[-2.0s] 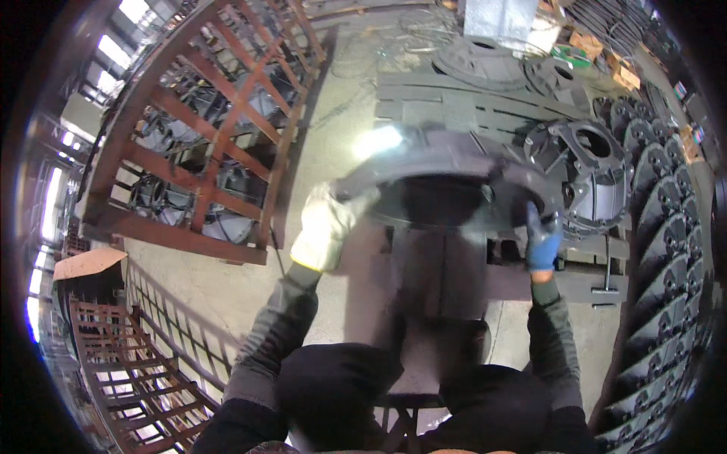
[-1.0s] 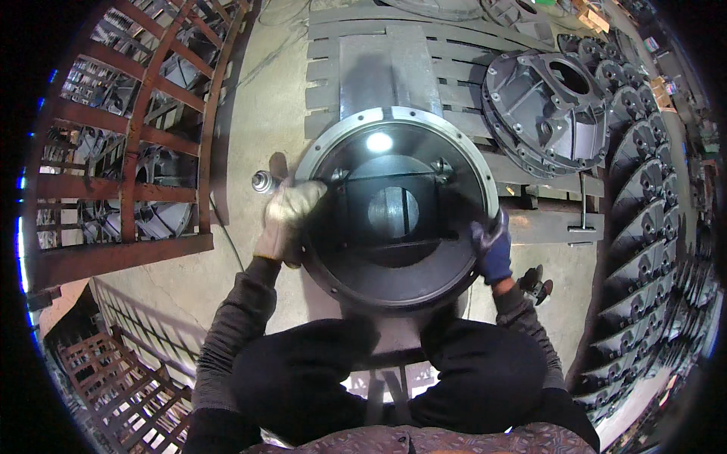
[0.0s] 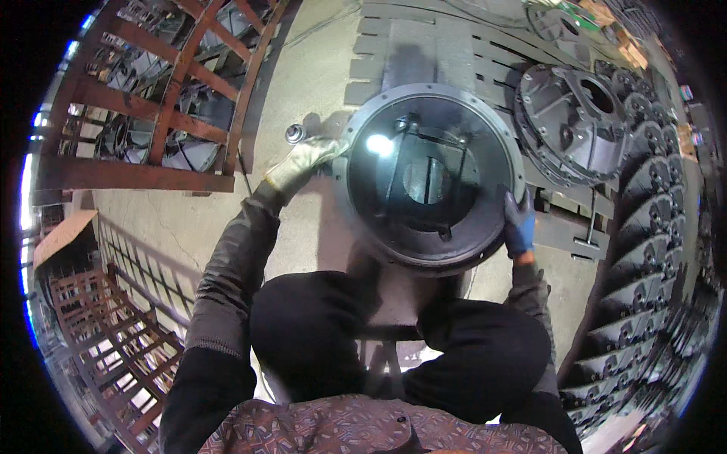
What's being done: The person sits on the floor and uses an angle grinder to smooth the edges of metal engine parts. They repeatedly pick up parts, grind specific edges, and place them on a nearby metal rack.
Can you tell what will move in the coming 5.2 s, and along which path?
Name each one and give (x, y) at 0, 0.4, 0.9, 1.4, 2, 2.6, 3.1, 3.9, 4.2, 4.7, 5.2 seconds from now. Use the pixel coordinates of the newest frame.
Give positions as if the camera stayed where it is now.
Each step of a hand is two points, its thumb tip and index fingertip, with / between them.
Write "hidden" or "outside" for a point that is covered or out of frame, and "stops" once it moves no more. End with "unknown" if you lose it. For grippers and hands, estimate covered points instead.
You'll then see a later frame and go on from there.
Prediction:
dark metal bell housing: (429, 178) (431, 179) (431, 179) (431, 185) (444, 199) (522, 258) (579, 200) (585, 191) (576, 199) (582, 207) (576, 206)
metal T-handle wrench: (590, 230) (590, 230) (590, 230) (590, 230) (590, 230) (590, 230) (584, 231) (616, 270) (605, 245) (570, 282) (573, 277)
left hand: (326, 155)/(347, 146) (335, 187)/(342, 190) (364, 159)/(362, 139) (356, 156)/(343, 155) (369, 165)/(356, 163) (448, 221)/(461, 212) (566, 177)/(554, 176) (562, 164)/(566, 159) (549, 177)/(561, 165) (567, 208)/(563, 202) (573, 211)/(551, 215)
right hand: (507, 193)/(513, 180) (508, 165)/(516, 154) (512, 178)/(523, 164) (499, 196)/(513, 184) (510, 215)/(516, 199) (575, 249)/(576, 251) (580, 240)/(574, 242) (637, 282)/(612, 278) (602, 270)/(605, 241) (576, 297)/(571, 271) (571, 308)/(564, 295)

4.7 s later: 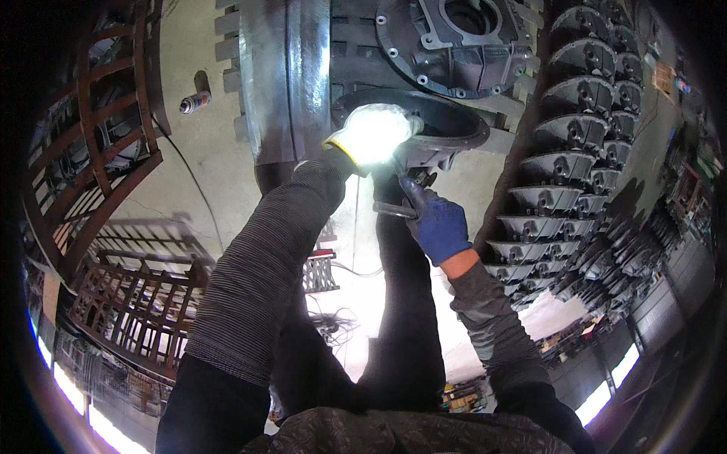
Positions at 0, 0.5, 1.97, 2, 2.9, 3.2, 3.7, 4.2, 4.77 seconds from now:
dark metal bell housing: (426, 131) (420, 128) (420, 116) (417, 118) (439, 120) (435, 122) (412, 123) (407, 129) (404, 124)
metal T-handle wrench: (402, 199) (402, 196) (362, 176) (362, 176) (481, 188) (484, 165) (450, 199) (460, 197) (459, 196)
left hand: (403, 134)/(406, 124) (410, 137)/(394, 136) (381, 123)/(393, 103) (375, 117)/(387, 99) (424, 113)/(431, 102) (410, 113)/(411, 105) (413, 166)/(419, 152) (411, 178)/(418, 159) (391, 163)/(388, 147)
right hand: (409, 211)/(408, 188) (397, 222)/(395, 209) (337, 200)/(342, 197) (337, 201)/(343, 198) (457, 221)/(465, 198) (464, 188)/(467, 169) (440, 226)/(433, 208) (431, 188)/(426, 187) (434, 193)/(431, 179)

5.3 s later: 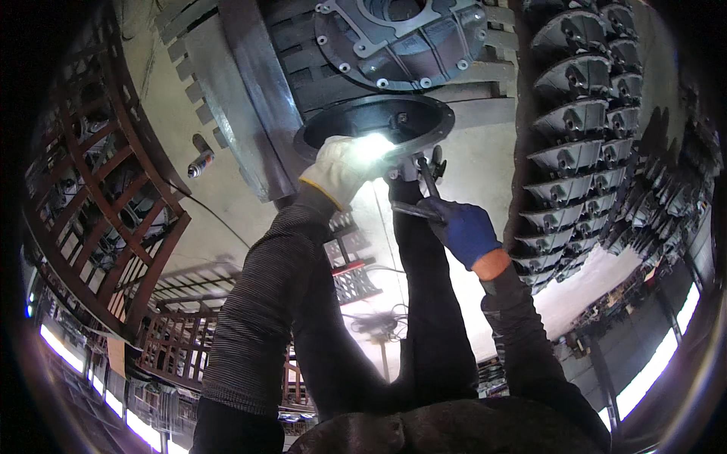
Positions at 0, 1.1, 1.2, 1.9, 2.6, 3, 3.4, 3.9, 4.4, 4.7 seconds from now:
dark metal bell housing: (378, 134) (388, 124) (385, 125) (398, 176) (221, 400) (197, 414) (146, 398) (104, 382) (108, 387) (105, 379)
metal T-handle wrench: (429, 195) (489, 102) (478, 106) (477, 92) stops
left hand: (382, 173)/(374, 158) (383, 159)/(375, 154) (375, 160)/(368, 156) (366, 199)/(360, 193) (243, 448)/(241, 434) (214, 433)/(219, 422) (168, 418)/(162, 412) (115, 398)/(111, 385) (99, 402)/(94, 396) (99, 392)/(96, 384)
right hand: (432, 224)/(425, 206) (491, 109)/(488, 102) (469, 116)/(470, 112) (426, 163)/(421, 151) (217, 370)/(218, 352) (183, 408)/(181, 395) (132, 390)/(138, 383) (96, 380)/(96, 366) (111, 371)/(108, 354) (103, 362)/(99, 345)

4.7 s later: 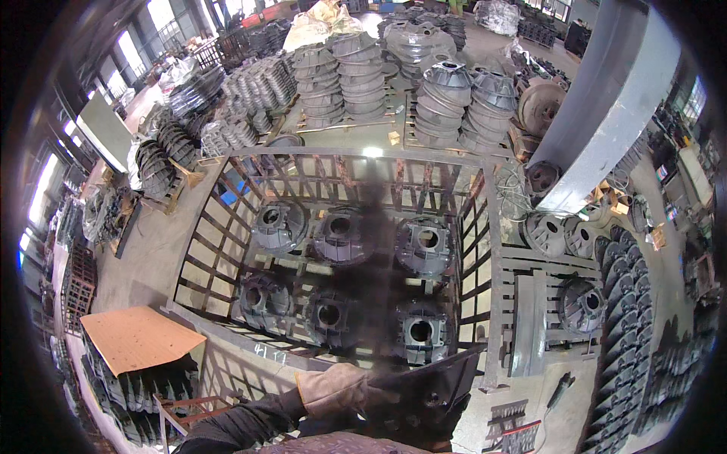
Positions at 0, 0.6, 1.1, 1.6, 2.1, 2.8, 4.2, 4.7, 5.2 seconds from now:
dark metal bell housing: (418, 397) (385, 351) (399, 303) (406, 336) (420, 283) (427, 246) (426, 253) stops
left hand: (374, 402)/(379, 391) (327, 355)/(344, 351) (311, 228)/(317, 224) (377, 165)/(378, 151) (376, 157)/(381, 145) (369, 156)/(374, 144) (365, 154)/(368, 143) stops
right hand: (451, 379)/(439, 368) (442, 340)/(426, 327) (404, 308)/(403, 309) (403, 340)/(411, 340) (418, 290)/(420, 286) (426, 248)/(427, 248) (414, 256)/(419, 255) stops

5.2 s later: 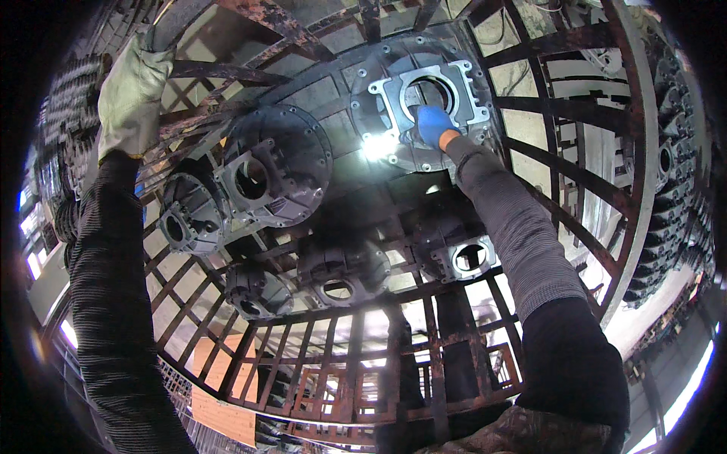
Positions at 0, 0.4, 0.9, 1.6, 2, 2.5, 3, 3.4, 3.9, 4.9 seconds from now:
left hand: (152, 72)/(142, 45) (152, 71)/(144, 43) (156, 67)/(148, 41) (159, 60)/(153, 34) (177, 37)/(168, 20) (370, 362)/(387, 345) (389, 403)/(386, 389) outside (563, 453)/outside (667, 324)/(665, 320)
right hand: (415, 124)/(418, 120) (416, 124)/(418, 120) (477, 85)/(483, 82) (561, 215)/(574, 192) (592, 262)/(633, 254) (583, 237)/(622, 224) (518, 392)/(524, 383) (468, 389)/(467, 388) (496, 381)/(498, 378) (587, 345)/(584, 341)

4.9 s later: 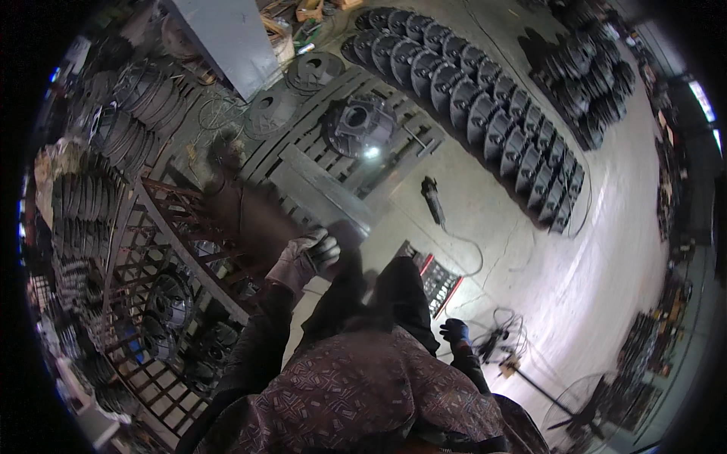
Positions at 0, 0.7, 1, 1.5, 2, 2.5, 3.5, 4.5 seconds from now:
dark metal bell housing: (358, 124) (359, 125) (362, 129) (345, 163) (333, 206) (328, 208) (348, 203) (348, 203)
angle grinder: (433, 200) (433, 200) (433, 200) (433, 200) hidden hidden (432, 198) (450, 193)
left hand: (310, 239)/(321, 237) (368, 310)/(375, 311) (392, 302)/(399, 305) (384, 310)/(391, 309) (355, 313)/(362, 315) (345, 265)/(344, 267) (352, 249)/(350, 252) (441, 215)/(441, 207)
right hand: (448, 320)/(444, 319) (374, 131)/(375, 130) (380, 127)/(380, 128) (350, 163)/(352, 161) (349, 206)/(347, 206) (350, 204)/(345, 202) (417, 204)/(420, 199) (468, 216)/(444, 209)

